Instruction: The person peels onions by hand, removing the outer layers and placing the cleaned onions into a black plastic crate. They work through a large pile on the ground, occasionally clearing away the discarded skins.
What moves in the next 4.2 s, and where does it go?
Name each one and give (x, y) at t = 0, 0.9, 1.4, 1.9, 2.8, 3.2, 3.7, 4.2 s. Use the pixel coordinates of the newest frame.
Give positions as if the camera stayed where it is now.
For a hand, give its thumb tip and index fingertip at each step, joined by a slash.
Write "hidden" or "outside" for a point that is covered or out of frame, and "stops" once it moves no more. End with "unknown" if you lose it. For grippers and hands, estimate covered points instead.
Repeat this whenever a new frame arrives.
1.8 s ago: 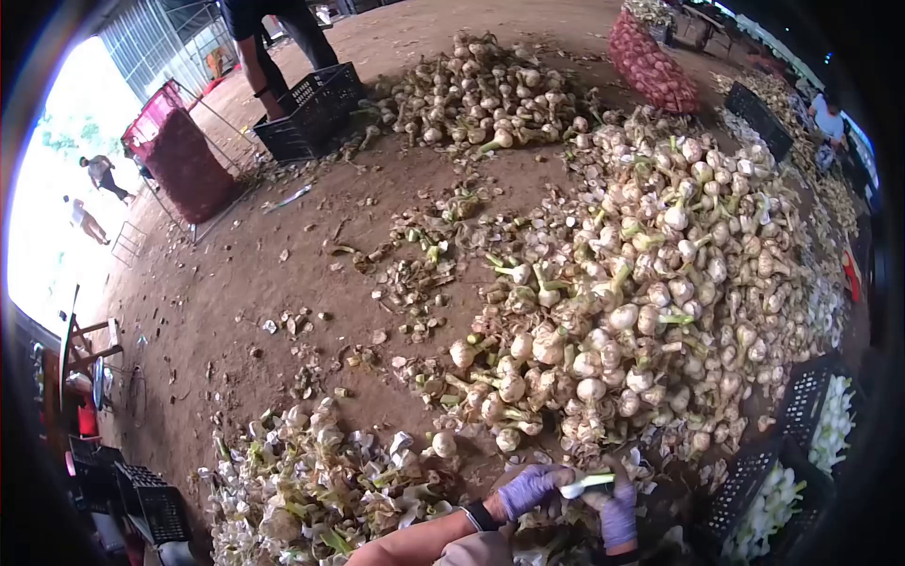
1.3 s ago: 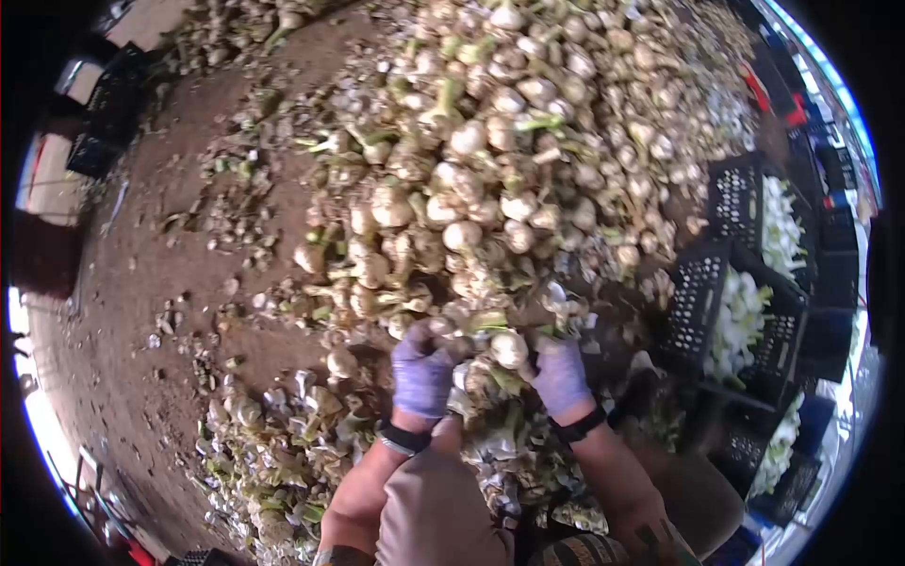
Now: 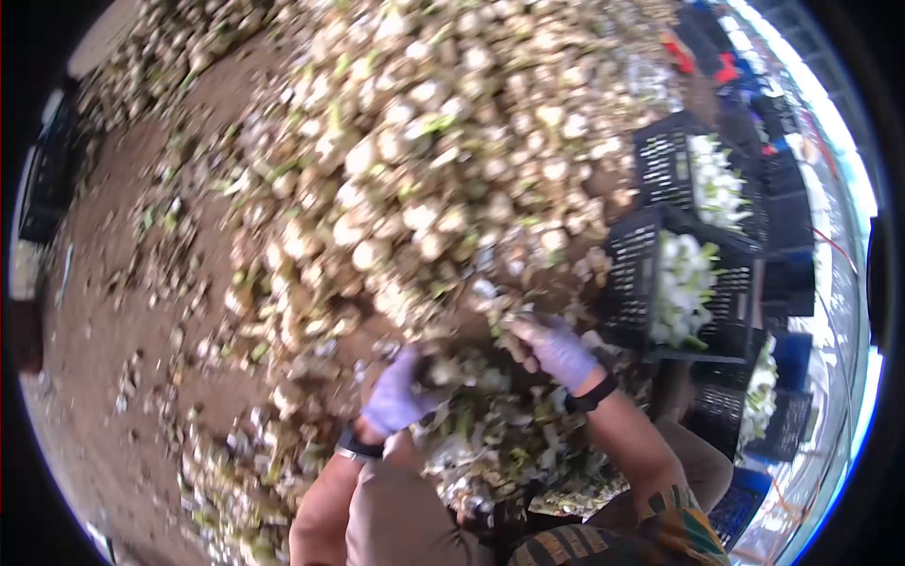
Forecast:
white onion with green stem: hidden (438, 361) (443, 373) (423, 369) (410, 362) (403, 358) (397, 361) (435, 359)
left hand: (443, 391)/(431, 355) (425, 385)/(435, 359) (424, 387)/(437, 366) (430, 384)/(406, 349) (419, 385)/(403, 355) (397, 372)/(403, 343) (368, 352)/(409, 352) (387, 364)/(375, 339)
right hand: (523, 315)/(515, 323) (444, 339)/(442, 349) (443, 357)/(439, 356) (433, 360)/(429, 360) (431, 347)/(425, 349) (437, 354)/(427, 339) (439, 347)/(436, 310) (459, 336)/(453, 338)

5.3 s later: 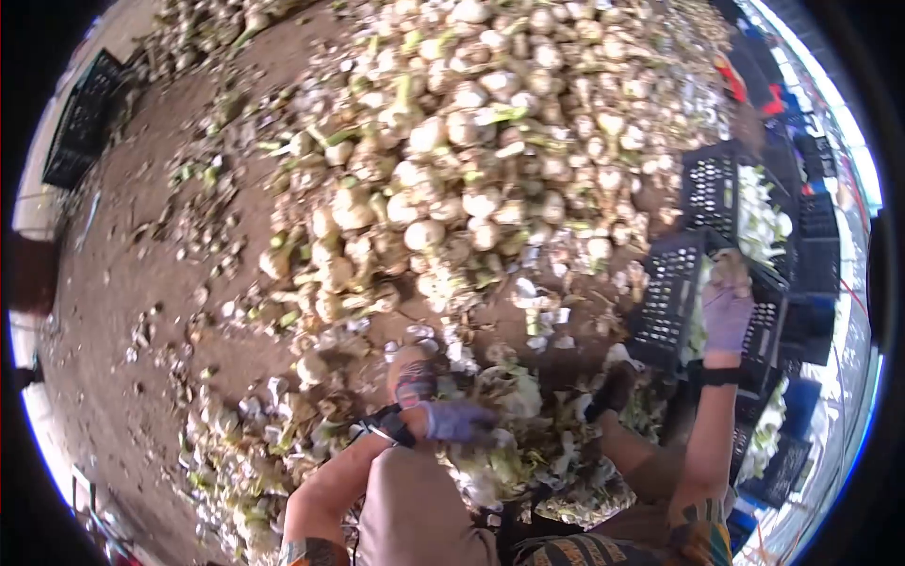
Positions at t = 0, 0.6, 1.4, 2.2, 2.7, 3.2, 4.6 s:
small white onion with stem: hidden (445, 316) (441, 343) (432, 347) (470, 337) (472, 322) (466, 385)
left hand: (487, 433)/(495, 414) (444, 336)/(429, 302) (461, 360)/(439, 326) (410, 324)/(444, 350) (426, 341)/(412, 310) (452, 370)/(438, 349) (477, 386)/(460, 326)
right hand: (751, 269)/(743, 254) (474, 299)/(468, 299) (466, 333)/(456, 315) (474, 333)/(470, 303) (500, 321)/(495, 316) (497, 315)/(496, 313) (526, 341)/(524, 329)

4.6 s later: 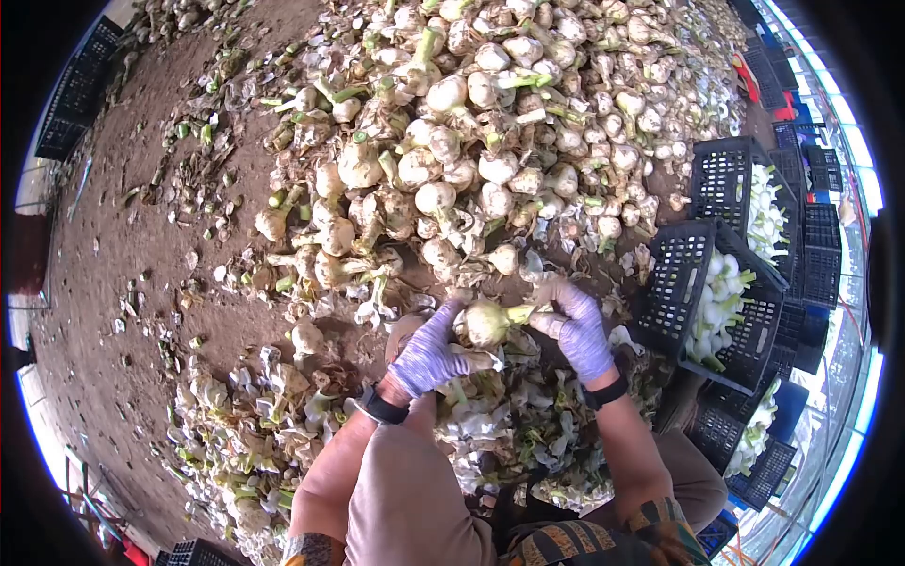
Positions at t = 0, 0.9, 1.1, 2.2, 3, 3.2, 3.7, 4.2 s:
small white onion with stem: (474, 359) (425, 367) (433, 359) (430, 348) hidden hidden hidden (443, 370)
large onion with thick stem: (485, 323) (458, 334) (457, 330) (486, 335) (767, 293) hidden hidden hidden
small onion with stem: (505, 259) (505, 259) (505, 259) (505, 259) (505, 259) (500, 255) (470, 309) (464, 332)
left hand: (486, 361)/(469, 297) (437, 332)/(453, 312) (436, 326)/(458, 305) (440, 325)/(441, 303) (417, 363)/(421, 331) (407, 355)/(414, 318) (484, 330)/(458, 288) (470, 346)/(462, 313)
right hand: (538, 316)/(538, 303) (493, 320)/(494, 301) (491, 320)/(483, 313) (524, 299)/(513, 284) (685, 284)/(679, 253) (513, 266)/(513, 239) (493, 306)/(490, 296) (489, 321)/(488, 294)

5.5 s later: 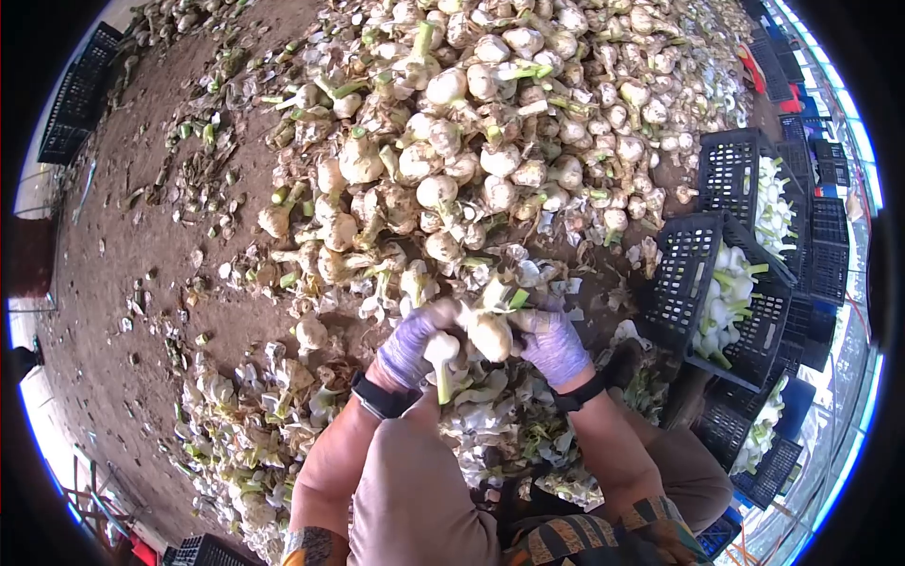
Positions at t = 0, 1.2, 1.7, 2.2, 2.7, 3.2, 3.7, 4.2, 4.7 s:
small white onion with stem: (441, 350) hidden hidden (452, 366) (450, 365) (448, 364) (446, 363) (452, 340) hidden
round onion with green stem: (443, 246) (439, 247) (483, 312) (480, 319) (475, 318) (470, 304) (455, 294) (510, 313) (562, 275)
left hand: (453, 316)/(467, 311) (451, 271)/(422, 253) (488, 342)/(458, 297) (479, 335)/(479, 309) (484, 342)/(457, 300) (485, 333)/(468, 283) (452, 325)/(464, 316) (460, 314)/(464, 297) (471, 372)/(470, 354)
right hand: (517, 307)/(502, 295) (515, 280)/(507, 275) (501, 289)/(500, 282) (516, 305)/(510, 301) (503, 306)/(497, 297) (505, 321)/(501, 319) (502, 299)/(506, 271) (540, 286)/(526, 273) (581, 264)/(573, 263)

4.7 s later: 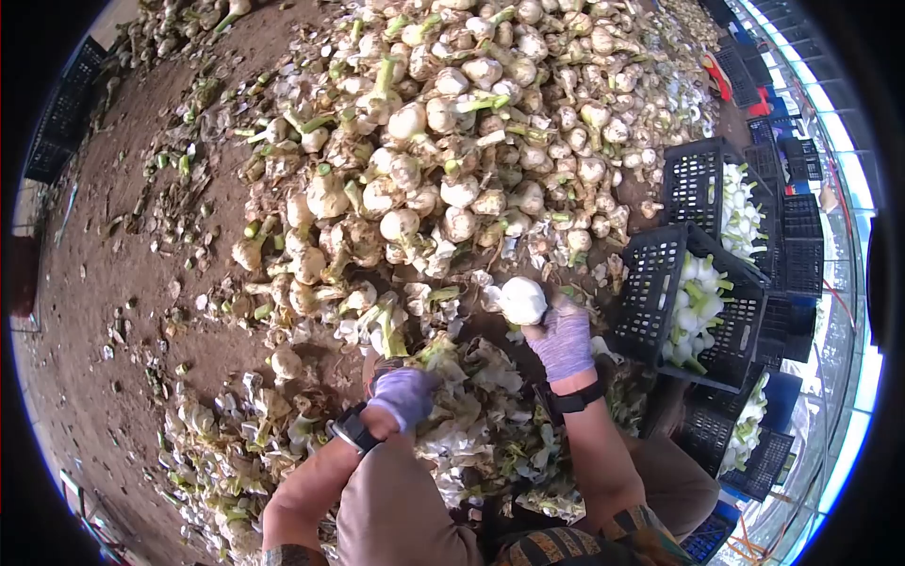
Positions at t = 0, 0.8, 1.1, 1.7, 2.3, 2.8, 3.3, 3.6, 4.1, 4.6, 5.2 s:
small white onion with stem: hidden hidden hidden (381, 351) hidden hidden (419, 380) (414, 378) (414, 378) (424, 368) (445, 378)
round onion with green stem: (522, 300) (559, 297) hidden hidden hidden hidden hidden hidden hidden hidden hidden
round white onion: (400, 225) (400, 225) (400, 225) (400, 270) (449, 333) (444, 340) (435, 327) (426, 333) (428, 330) (479, 343) (479, 322)
left hand: (442, 397)/(440, 379) (449, 361)/(439, 343) (473, 430)/(483, 410) (403, 323)/(389, 276) (446, 360)/(430, 316) (438, 359)/(428, 330) (446, 354)/(428, 308) (431, 350)/(428, 323) (406, 330)/(441, 331) (436, 341)/(434, 321) (483, 333)/(471, 342)
right hand: (541, 288)/(534, 287) (597, 294)/(584, 284) (576, 280)/(569, 265) (446, 291)/(438, 275) (487, 304)/(472, 312) (468, 324)/(456, 316) (460, 327)/(450, 311) (461, 345)/(450, 332) (510, 309)/(498, 304) (483, 345)/(482, 317) (507, 315)/(503, 312)

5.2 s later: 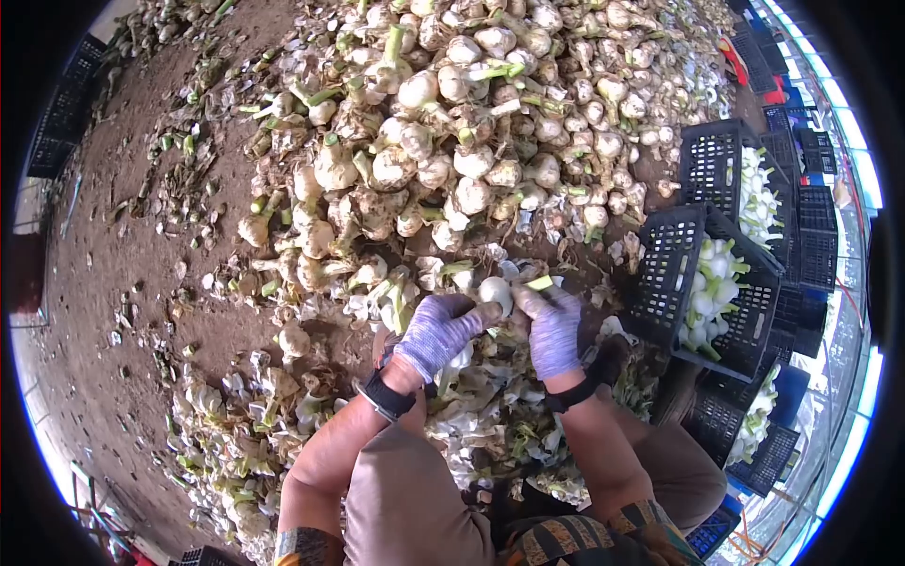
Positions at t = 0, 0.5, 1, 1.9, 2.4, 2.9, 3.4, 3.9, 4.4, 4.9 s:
small white onion with stem: (457, 355) (457, 357) (449, 346) (416, 302) (494, 364) hidden hidden hidden hidden hidden
round white onion: (493, 297) (494, 296) (490, 302) (493, 328) (497, 316) hidden hidden hidden hidden hidden
pale onion with stem: hidden hidden hidden hidden hidden (317, 239) (356, 290) (425, 318) (446, 318) (450, 323)
left hand: (498, 309)/(485, 318) (481, 314)/(483, 315) (470, 305)/(467, 310) (398, 251)/(410, 261) (481, 297)/(463, 262) (349, 275)/(318, 239) (327, 309)/(342, 266) (429, 336)/(407, 298) (452, 327)/(440, 297) (461, 341)/(438, 287)
right hand: (522, 290)/(518, 287) (514, 300)/(514, 287) (501, 311)/(502, 297) (514, 313)/(503, 298) (503, 334)/(494, 318) (692, 259)/(695, 245) (427, 331)/(415, 316) (430, 296)/(419, 287) (456, 304)/(446, 290) (466, 304)/(457, 307)

